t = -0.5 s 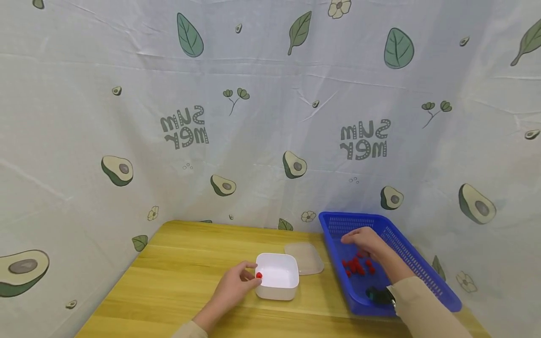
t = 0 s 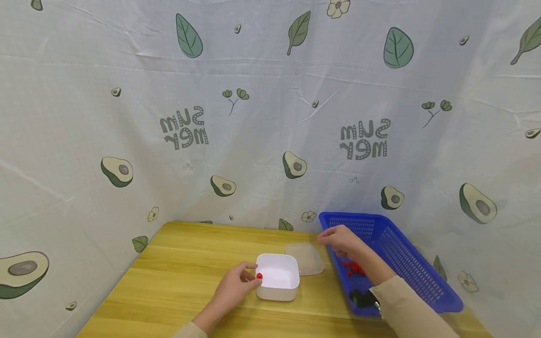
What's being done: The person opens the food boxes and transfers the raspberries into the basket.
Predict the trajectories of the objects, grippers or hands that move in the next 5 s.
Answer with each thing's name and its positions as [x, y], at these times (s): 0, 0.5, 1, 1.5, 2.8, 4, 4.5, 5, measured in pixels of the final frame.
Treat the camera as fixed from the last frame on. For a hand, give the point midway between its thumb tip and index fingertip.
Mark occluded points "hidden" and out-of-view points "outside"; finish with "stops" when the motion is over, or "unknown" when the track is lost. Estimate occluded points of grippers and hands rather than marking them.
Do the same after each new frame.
red raspberry: [260, 276] [260, 276] [260, 276] [260, 276] [259, 275] [266, 265] [285, 250] [310, 242]
right hand: [328, 243] [308, 249] [291, 255] [277, 264] [269, 278] [275, 268] [295, 253] [321, 244]

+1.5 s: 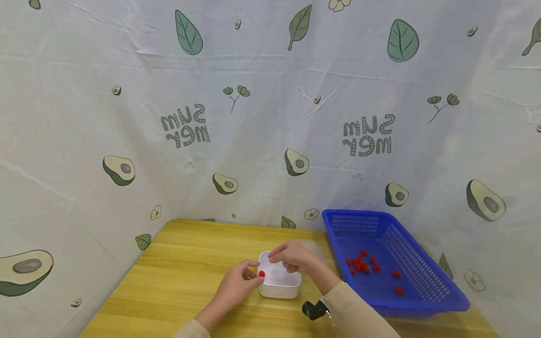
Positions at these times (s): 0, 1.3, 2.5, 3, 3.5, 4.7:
red raspberry: [261, 273] [261, 273] [268, 263] [286, 248] [312, 241] hidden
right hand: [279, 262] [271, 276] [277, 266] [297, 251] [323, 243] unknown

